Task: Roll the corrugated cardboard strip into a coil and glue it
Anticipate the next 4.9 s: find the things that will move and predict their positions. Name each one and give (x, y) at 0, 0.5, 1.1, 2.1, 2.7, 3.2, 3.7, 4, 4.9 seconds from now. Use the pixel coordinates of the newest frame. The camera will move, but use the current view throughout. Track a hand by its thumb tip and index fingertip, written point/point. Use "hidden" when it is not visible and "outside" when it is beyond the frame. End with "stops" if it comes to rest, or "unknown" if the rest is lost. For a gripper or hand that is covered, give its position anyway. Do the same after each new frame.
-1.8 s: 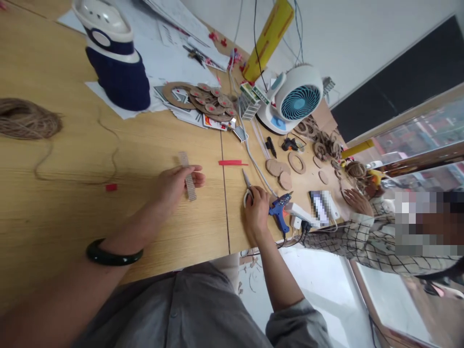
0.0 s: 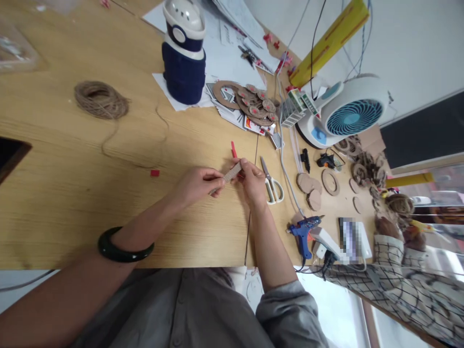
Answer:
corrugated cardboard strip: (231, 175) (241, 169) (242, 171) (240, 172) (237, 171) (237, 172) (237, 175) (244, 172) (242, 177)
left hand: (228, 181)/(227, 183) (232, 172)/(228, 173) (234, 170)/(232, 174) (232, 171)/(230, 172) (232, 170)/(230, 173) (232, 171)/(230, 175) (232, 176)/(228, 177) (228, 171)/(225, 173) (237, 171)/(232, 179)
right hand: (242, 156)/(232, 161) (242, 169)/(241, 173) (234, 171)/(235, 174) (232, 172)/(235, 172) (235, 171)/(236, 171) (234, 172)/(235, 175) (231, 175)/(231, 176) (239, 170)/(240, 175) (233, 174)/(230, 174)

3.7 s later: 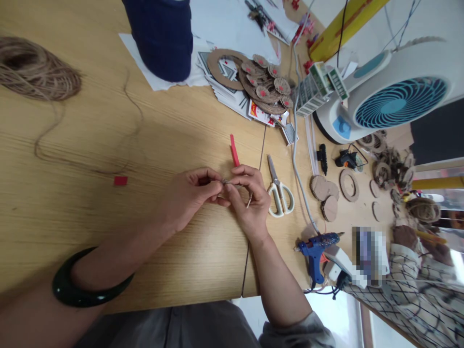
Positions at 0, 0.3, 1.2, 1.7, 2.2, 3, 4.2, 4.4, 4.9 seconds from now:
corrugated cardboard strip: (235, 186) (245, 181) (241, 189) (243, 184) (245, 192) (246, 189) (244, 190) stops
left hand: (227, 187)/(223, 186) (222, 178)/(219, 181) (234, 181)/(227, 190) (233, 184)/(233, 189) (230, 184)/(229, 185) (226, 177)/(228, 179) (226, 185)/(225, 186) (227, 184)/(228, 188) (228, 185)/(226, 184)
right hand: (226, 184)/(226, 187) (237, 178)/(239, 184) (229, 183)/(225, 183) (235, 182)/(233, 177) (232, 184)/(234, 188) (233, 182)/(234, 185) (229, 183)/(229, 186) (229, 183)/(232, 187) (230, 181)/(232, 184)

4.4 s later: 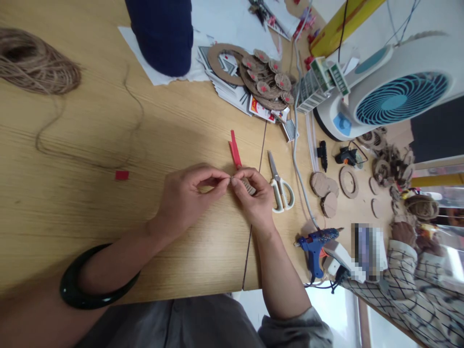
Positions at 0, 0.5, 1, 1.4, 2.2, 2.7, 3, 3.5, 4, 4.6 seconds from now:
corrugated cardboard strip: (245, 185) (243, 184) (243, 183) (237, 178) (236, 178) (235, 180) (232, 179) stops
left hand: (228, 179)/(229, 183) (229, 180)/(227, 180) (232, 177)/(231, 175) (231, 174)/(227, 174) (230, 176)/(227, 173) (229, 178)/(227, 179) (231, 179)/(229, 181) (230, 180)/(228, 179) (228, 180)/(228, 178) (228, 182)/(230, 182)

